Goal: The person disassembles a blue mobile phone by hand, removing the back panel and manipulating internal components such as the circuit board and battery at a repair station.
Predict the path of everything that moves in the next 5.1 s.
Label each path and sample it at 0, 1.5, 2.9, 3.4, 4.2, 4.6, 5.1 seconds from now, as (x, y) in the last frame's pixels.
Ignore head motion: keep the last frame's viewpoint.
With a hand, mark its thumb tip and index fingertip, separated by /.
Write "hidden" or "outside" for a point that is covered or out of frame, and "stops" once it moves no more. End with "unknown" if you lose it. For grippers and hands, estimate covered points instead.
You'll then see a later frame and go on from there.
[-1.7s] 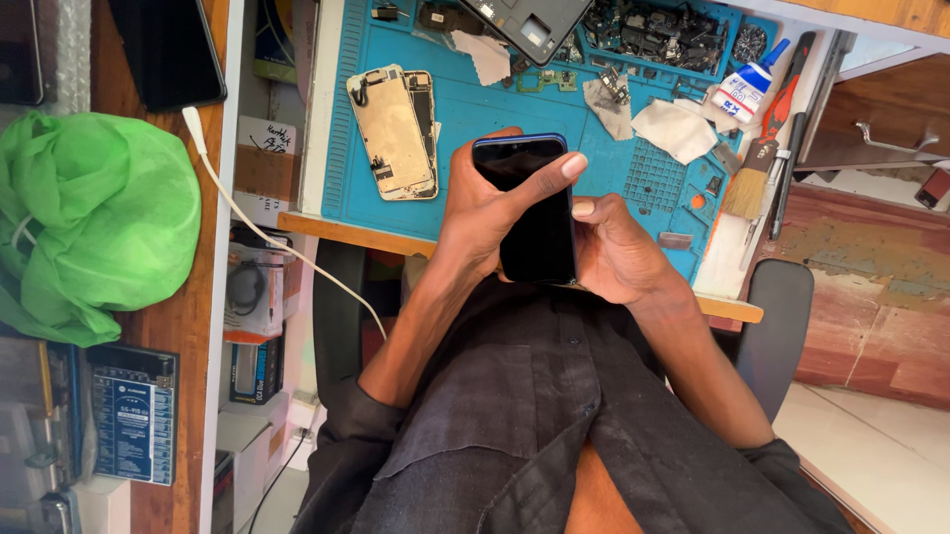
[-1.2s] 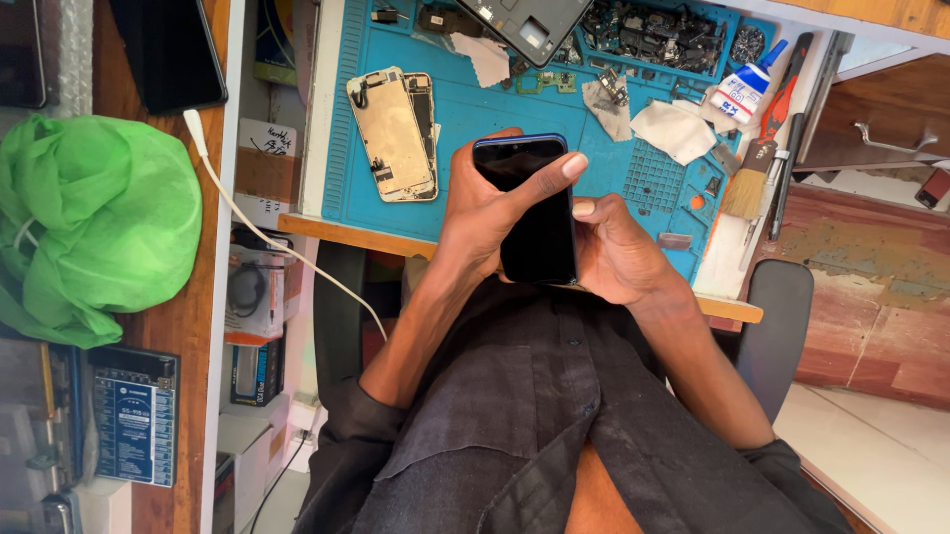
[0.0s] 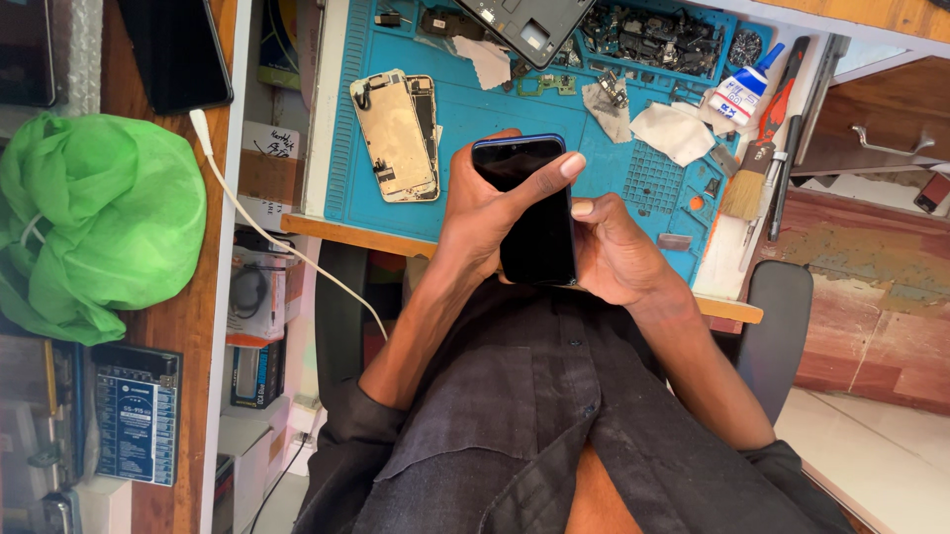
right hand: (576, 201)/(541, 211) (572, 219)/(565, 221) (571, 219)/(569, 229) stops

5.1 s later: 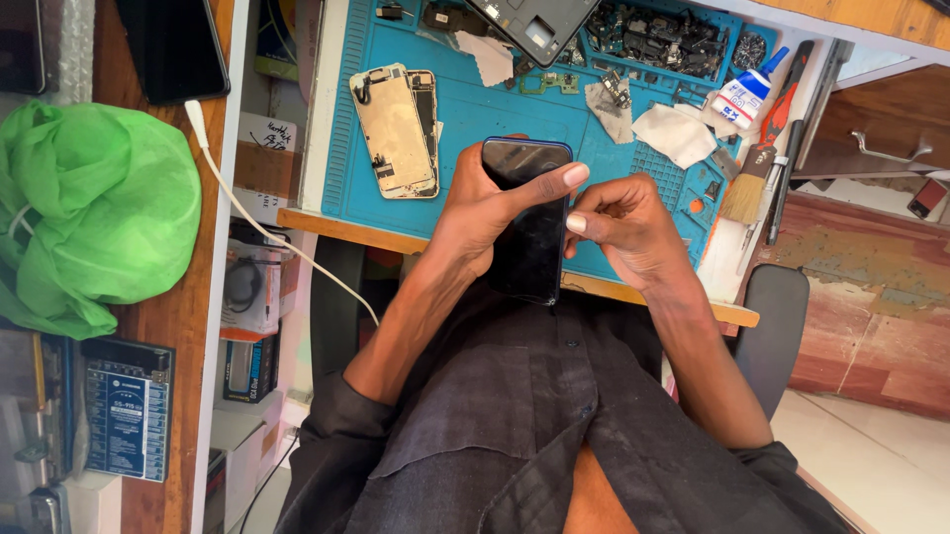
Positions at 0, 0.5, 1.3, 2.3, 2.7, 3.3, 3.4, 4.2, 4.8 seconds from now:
blue mobile phone: (527, 220) (527, 220) (525, 220) (524, 220) (532, 215) (527, 188) (530, 184) (596, 180) (555, 194)
phone circuit board: hidden hidden hidden hidden hidden hidden hidden (544, 175) (558, 193)
left hand: (573, 181)/(552, 181) (575, 178)/(552, 177) (572, 177)/(548, 174) (571, 177)/(545, 178) (573, 169)/(553, 168) (557, 152)/(525, 111) (563, 163)/(522, 109) (552, 233)/(538, 174) (550, 257)/(556, 139)
right hand: (574, 220)/(574, 231) (575, 220)/(574, 229) (573, 218)/(574, 228) (574, 219)/(573, 230) (584, 214)/(576, 221) (569, 224)/(575, 190) (571, 220)/(584, 189) (591, 225)/(594, 235) (558, 240)/(566, 214)

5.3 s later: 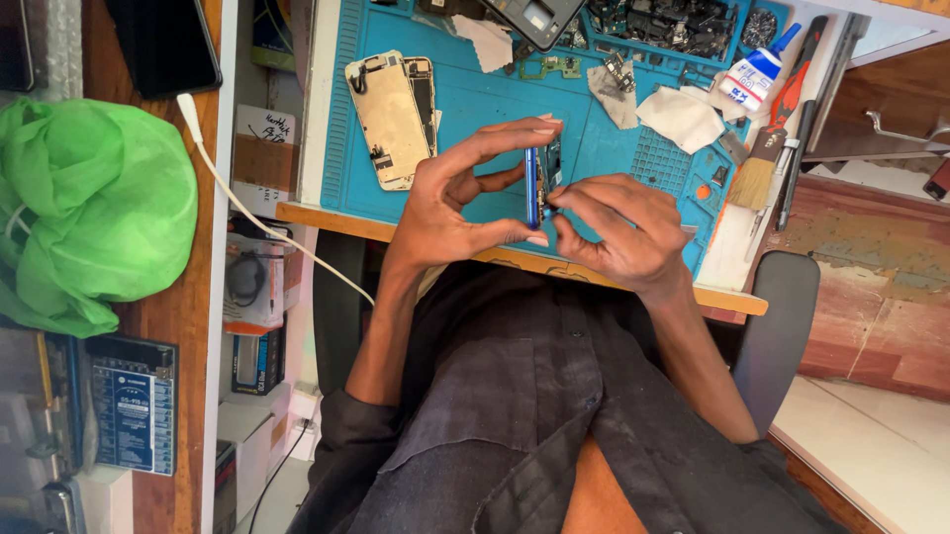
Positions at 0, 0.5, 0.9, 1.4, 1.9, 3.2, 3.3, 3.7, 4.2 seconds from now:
phone circuit board: (545, 182) (552, 171) (554, 168) (561, 172) (567, 183) (549, 189) (551, 186) (558, 175) (567, 167)
left hand: (542, 237)/(545, 135) (547, 225)/(534, 172) (552, 227)/(551, 146) (566, 230)/(547, 126) (569, 240)/(560, 133) (546, 238)/(552, 139) (546, 234)/(552, 137) (544, 238)/(550, 139) (557, 234)/(571, 163)
right hand: (551, 211)/(563, 194) (562, 201)/(568, 184) (550, 216)/(569, 177) (567, 200)/(576, 171) (573, 188)/(574, 163) (552, 173)/(567, 152) (555, 169)/(566, 150) (575, 163)/(584, 153) (599, 171)/(591, 146)

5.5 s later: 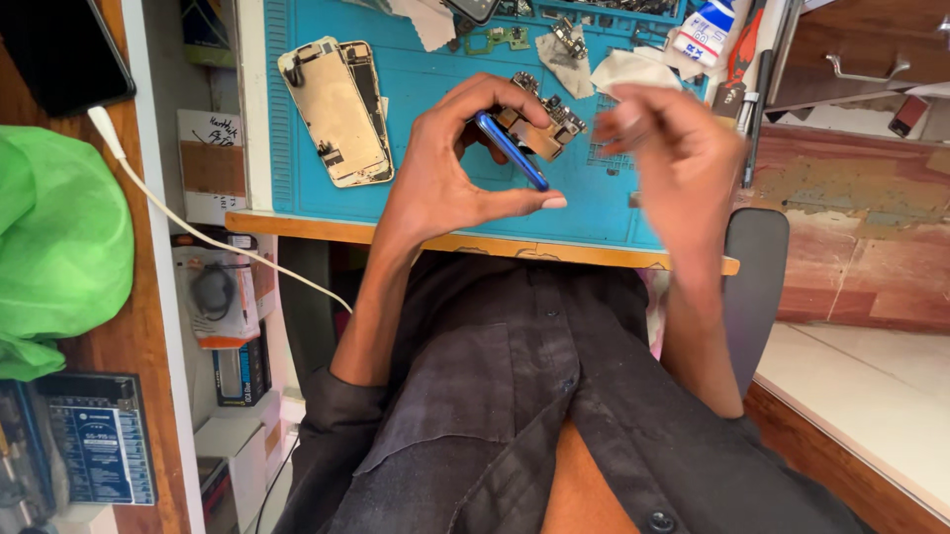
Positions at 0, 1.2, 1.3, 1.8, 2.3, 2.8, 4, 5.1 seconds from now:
blue mobile phone: (514, 150) (530, 140) (530, 141) (532, 140) (535, 138) stops
small flat metal pry tool: hidden (642, 113) (605, 129) (577, 138) (584, 136) (575, 133) hidden hidden
left hand: (557, 201)/(539, 124) (535, 152)/(516, 131) (535, 149)/(511, 127) (538, 148)/(517, 127) (539, 148)/(519, 127) (539, 148)/(520, 127) (537, 142)/(514, 124) (540, 137)/(515, 125)
right hand: (621, 107)/(616, 91) (651, 119)/(656, 91) (619, 142)/(617, 121) (587, 141)/(592, 128) (601, 135)/(597, 122) (584, 133)/(584, 119) (581, 136)/(584, 124) (578, 127)/(587, 116)

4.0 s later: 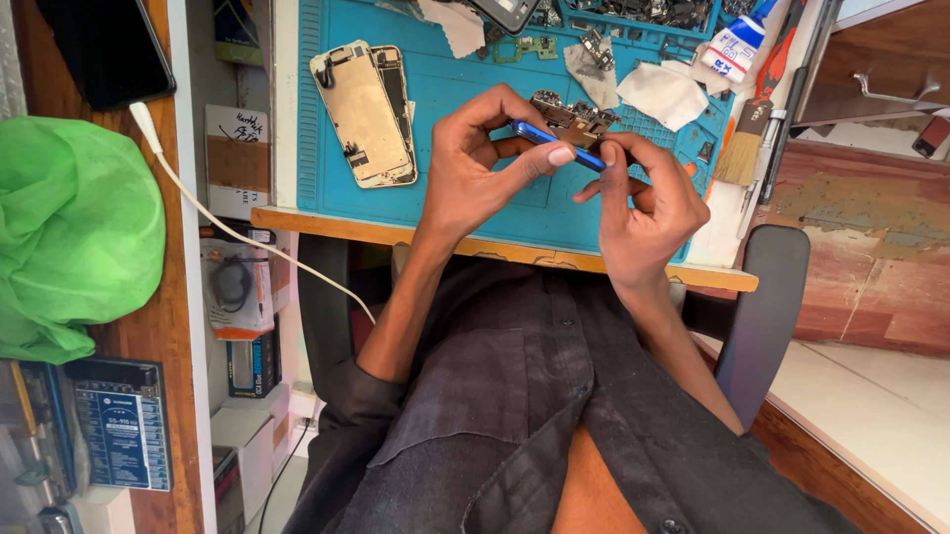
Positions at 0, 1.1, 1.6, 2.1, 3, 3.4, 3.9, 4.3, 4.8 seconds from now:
left hand: (564, 153)/(542, 134) (568, 149)/(543, 135) (570, 149)/(545, 135) (571, 147)/(542, 136) (570, 145)/(543, 138) (571, 145)/(539, 140) (571, 145)/(537, 139) (567, 143)/(535, 140) (567, 131)/(547, 124)
right hand: (608, 149)/(611, 137) (605, 140)/(614, 129) (604, 141)/(615, 131) (607, 141)/(618, 128) (607, 142)/(618, 131) (606, 144)/(618, 130) (607, 144)/(619, 130) (604, 144)/(615, 131) (634, 147)/(634, 136)

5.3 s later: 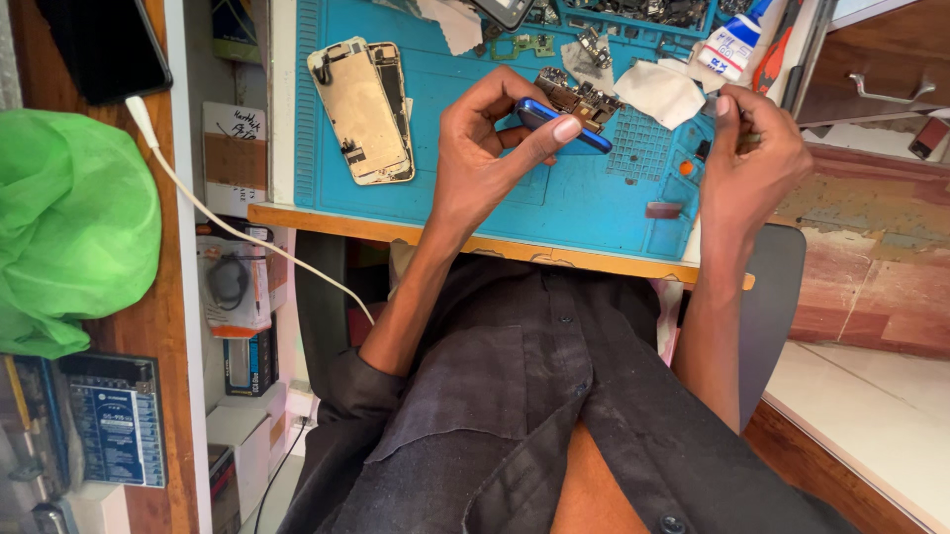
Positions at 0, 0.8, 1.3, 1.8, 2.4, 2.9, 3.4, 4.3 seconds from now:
blue mobile phone: (563, 126) (563, 130) (497, 156) (547, 172) (564, 185) (559, 177) (561, 187) (580, 184)
phone circuit board: (576, 98) (570, 115) (494, 150) (505, 170) (510, 181) (531, 135) (543, 138) (571, 126)
left hand: (567, 125)/(546, 121) (561, 129)/(514, 83) (453, 136)/(487, 124) (503, 146)/(538, 96) (513, 160)/(523, 74) (522, 141)/(491, 51) (536, 151)/(511, 61) (544, 159)/(545, 95)
right hand: (728, 105)/(730, 89) (610, 141)/(614, 111) (514, 229)/(517, 172) (512, 221)/(497, 196) (551, 193)/(576, 126) (563, 149)/(572, 114) (570, 148)/(570, 143) (604, 137)/(592, 132)

